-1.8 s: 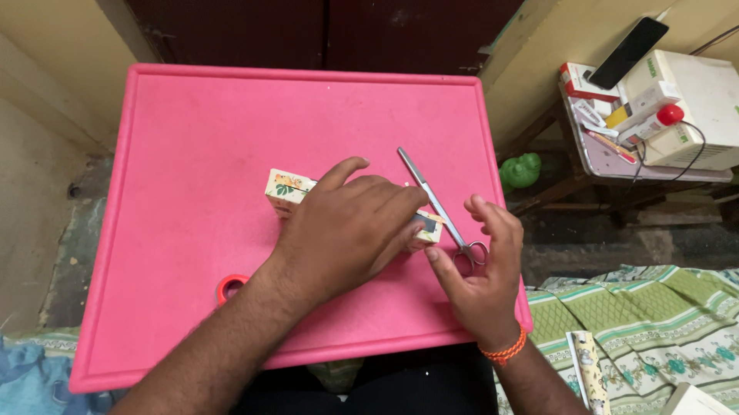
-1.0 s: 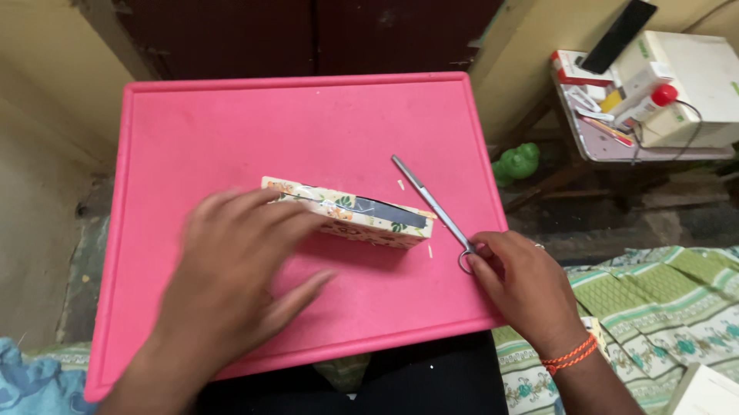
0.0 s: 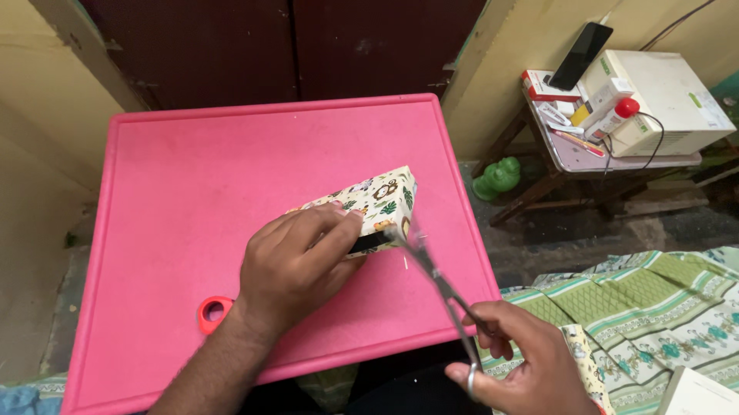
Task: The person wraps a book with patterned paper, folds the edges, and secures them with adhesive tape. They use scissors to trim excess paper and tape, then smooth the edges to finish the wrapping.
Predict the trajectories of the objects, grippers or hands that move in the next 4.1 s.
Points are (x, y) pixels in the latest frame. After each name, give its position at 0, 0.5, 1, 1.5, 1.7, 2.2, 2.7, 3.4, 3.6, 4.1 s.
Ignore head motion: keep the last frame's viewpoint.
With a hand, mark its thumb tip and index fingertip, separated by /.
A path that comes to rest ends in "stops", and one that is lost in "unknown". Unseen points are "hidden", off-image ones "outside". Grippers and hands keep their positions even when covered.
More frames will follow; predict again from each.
book wrapped in patterned paper: (352, 216) (363, 215) (355, 209) (346, 210) (342, 210) (295, 223) (273, 233) stops
steel scissors: (439, 282) (429, 280) (436, 277) (464, 273) (475, 258) (422, 233) (382, 233) stops
red and blue tape dispenser: (216, 314) (216, 314) (216, 314) (216, 314) (216, 314) (216, 314) (216, 314) (255, 334) (268, 330) (269, 355)
left hand: (369, 242)/(354, 221) (376, 250)/(358, 233) (368, 244)/(355, 226) (364, 247)/(345, 224) (356, 235)/(339, 207) (330, 236)/(325, 190) (210, 345)/(179, 288) (257, 354)/(265, 322) (272, 360)/(269, 324) (262, 381)/(275, 343)
right hand: (460, 374)/(471, 324) (453, 373)/(477, 320) (465, 357)/(481, 326) (480, 373)/(495, 314) (469, 333)/(483, 301) (447, 278)/(465, 265) (413, 271)/(416, 257) (295, 351)/(292, 321) (299, 345)/(298, 316) (316, 350)/(316, 347)

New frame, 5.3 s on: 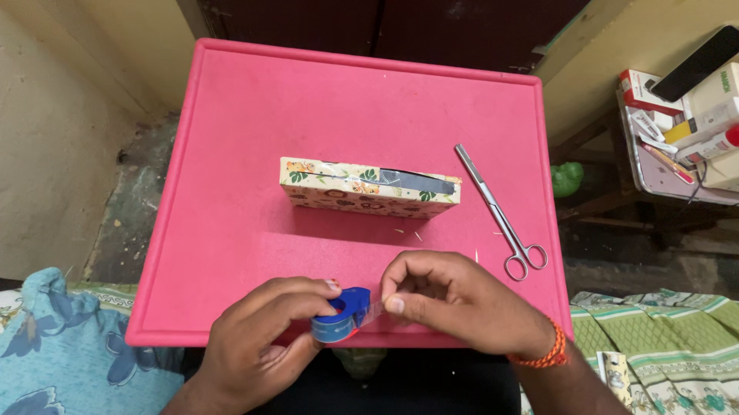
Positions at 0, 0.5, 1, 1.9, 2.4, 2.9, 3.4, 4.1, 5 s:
book wrapped in patterned paper: (369, 188) (369, 188) (369, 188) (369, 188) (369, 188) (389, 188) (395, 186) (389, 181) (387, 184)
red and blue tape dispenser: (342, 316) (354, 318) (348, 324) (301, 284) (315, 261) stops
left hand: (331, 331)/(328, 305) (341, 332)/(337, 311) (331, 341)/(332, 320) (306, 299)/(298, 257) (357, 238)/(346, 197) (400, 198)/(396, 178) (401, 196)/(401, 172) (403, 200)/(393, 158) (397, 196)/(381, 180)
right hand: (393, 305)/(387, 305) (394, 305)/(392, 300) (407, 315)/(404, 314) (453, 280)/(450, 270) (432, 197)/(428, 189) (429, 178)/(417, 174) (442, 179)/(431, 171) (445, 161)/(419, 137) (416, 177)/(409, 174)

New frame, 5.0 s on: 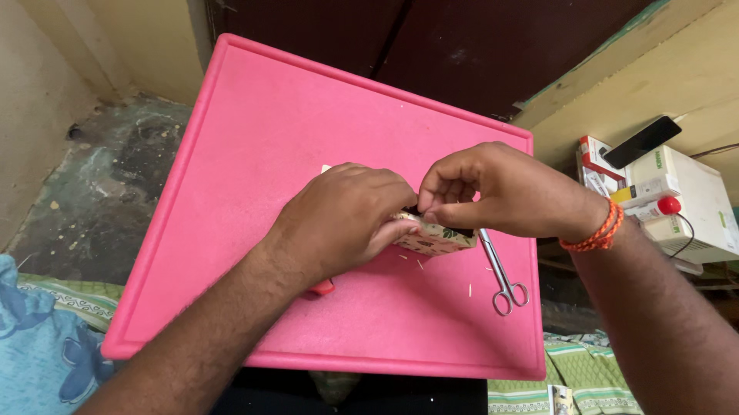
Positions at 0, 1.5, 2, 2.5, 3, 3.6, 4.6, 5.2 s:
book wrapped in patterned paper: (406, 219) (413, 222) (413, 219) (413, 219) (415, 223) (425, 226) (420, 230) (420, 230)
red and blue tape dispenser: (321, 287) (321, 287) (321, 287) (321, 287) (321, 287) (321, 287) (321, 287) (366, 303)
left hand: (416, 232)/(401, 214) (416, 236)/(405, 219) (416, 236)/(410, 216) (418, 234)/(402, 204) (416, 235)/(411, 191) (393, 234)/(401, 204) (357, 264)/(357, 215) (369, 328)/(362, 275)
right hand: (435, 217)/(427, 211) (433, 212)/(443, 200) (442, 199)/(442, 189) (437, 236)/(431, 200) (434, 240)/(424, 211) (431, 247)/(437, 202) (462, 285)/(486, 238) (407, 342)/(405, 305)

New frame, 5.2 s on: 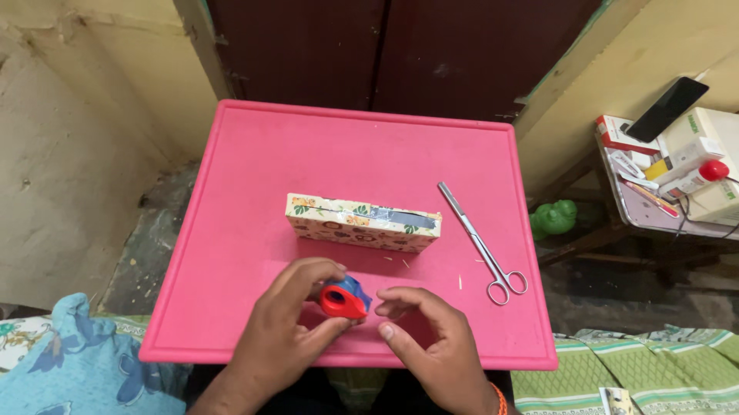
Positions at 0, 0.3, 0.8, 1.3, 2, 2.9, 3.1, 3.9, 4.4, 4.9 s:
red and blue tape dispenser: (344, 299) (356, 316) (338, 314) (349, 329) (354, 328) (326, 329) (320, 329) hidden hidden hidden
left hand: (349, 321)/(337, 274) (363, 344)/(354, 297) (321, 339)/(342, 302) (330, 350)/(349, 319) (337, 347)/(347, 317) (342, 405)/(353, 378) (308, 346)/(313, 298) (387, 255)/(384, 214) (390, 247)/(386, 218) (388, 243)/(385, 220)
right hand: (387, 330)/(383, 297) (376, 329)/(371, 305) (381, 330)/(380, 323) (373, 336)/(374, 330) (383, 328)/(379, 329) (374, 340)/(372, 344) (414, 333)/(412, 322) (418, 233)/(417, 221) (417, 233)/(422, 218) (416, 228)/(423, 213)

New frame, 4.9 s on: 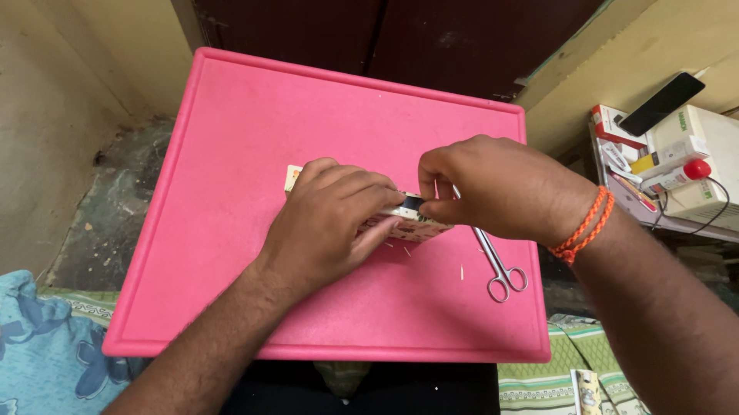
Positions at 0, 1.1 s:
right hand: (428, 213)/(435, 197) (424, 195)/(429, 210)

